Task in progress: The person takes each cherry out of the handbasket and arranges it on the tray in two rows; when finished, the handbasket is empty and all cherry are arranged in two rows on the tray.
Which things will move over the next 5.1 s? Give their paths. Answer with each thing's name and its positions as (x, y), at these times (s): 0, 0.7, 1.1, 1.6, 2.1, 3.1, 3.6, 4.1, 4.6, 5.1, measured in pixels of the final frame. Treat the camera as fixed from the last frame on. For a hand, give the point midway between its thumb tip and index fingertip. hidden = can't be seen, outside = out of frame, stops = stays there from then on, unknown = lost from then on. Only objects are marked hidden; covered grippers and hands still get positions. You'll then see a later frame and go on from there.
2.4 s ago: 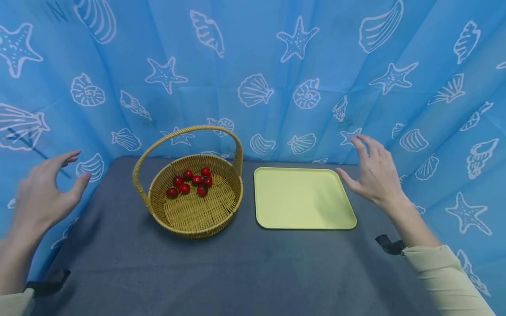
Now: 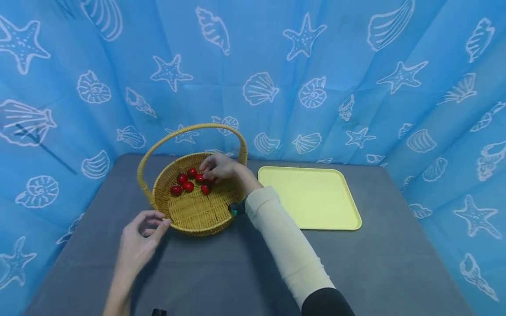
red cherry: (200, 177) (197, 181) (200, 185) (203, 177) (223, 175) (274, 169) (271, 175) stops
right hand: (207, 173) (201, 181) (204, 186) (203, 179) (229, 176) (277, 171) (274, 177) (272, 177) (275, 177) (278, 172)

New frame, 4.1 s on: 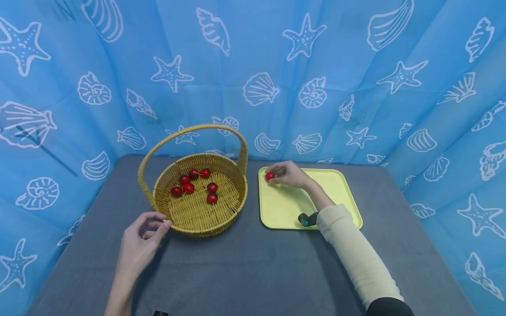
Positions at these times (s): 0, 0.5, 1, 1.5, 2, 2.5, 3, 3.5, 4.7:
right hand: (273, 178) (276, 178) (279, 173) (264, 167) (244, 174) (216, 173) (203, 169) (203, 171) (204, 175)

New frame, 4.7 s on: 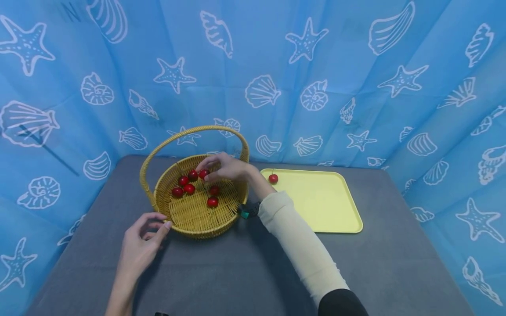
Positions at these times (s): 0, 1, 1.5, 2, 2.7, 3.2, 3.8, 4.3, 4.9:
red cherry: (204, 175) (270, 173) (294, 171) (291, 177) stops
right hand: (206, 176) (271, 177) (296, 172) (295, 178) (296, 178) (293, 176) (269, 176) (237, 182) (203, 177)

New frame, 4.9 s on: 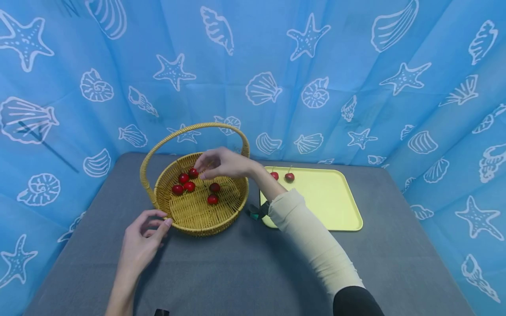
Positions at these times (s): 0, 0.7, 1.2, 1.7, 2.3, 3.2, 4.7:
red cherry: (214, 188) (214, 188) (212, 189) (207, 187) (217, 176) (301, 155) (307, 177)
right hand: (203, 174) (205, 179) (212, 191) (209, 189) (218, 178) (301, 159) (310, 178)

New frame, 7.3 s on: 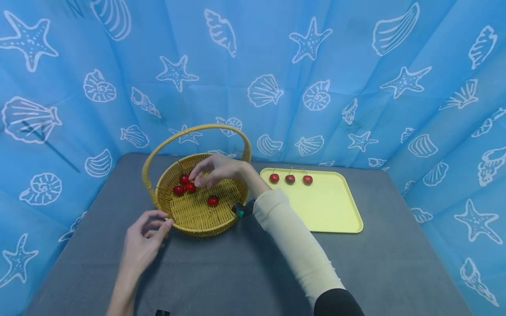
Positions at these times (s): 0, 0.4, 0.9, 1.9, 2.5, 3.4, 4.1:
red cherry: (213, 201) (213, 201) (211, 201) (260, 180) (307, 169) (324, 179) (324, 180)
right hand: (199, 182) (208, 193) (214, 202) (263, 185) (310, 174) (327, 179) (327, 176)

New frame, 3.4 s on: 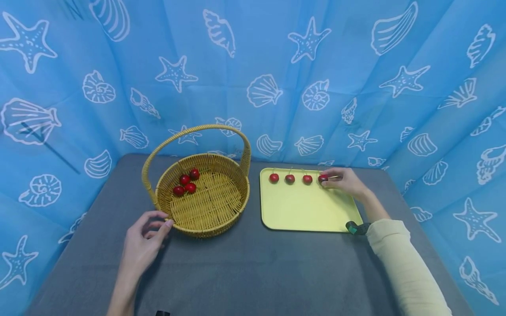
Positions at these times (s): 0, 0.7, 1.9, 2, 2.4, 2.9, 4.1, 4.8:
right hand: (326, 179) (327, 176) (284, 167) (277, 169) (243, 175) (209, 176) (195, 182) (196, 191)

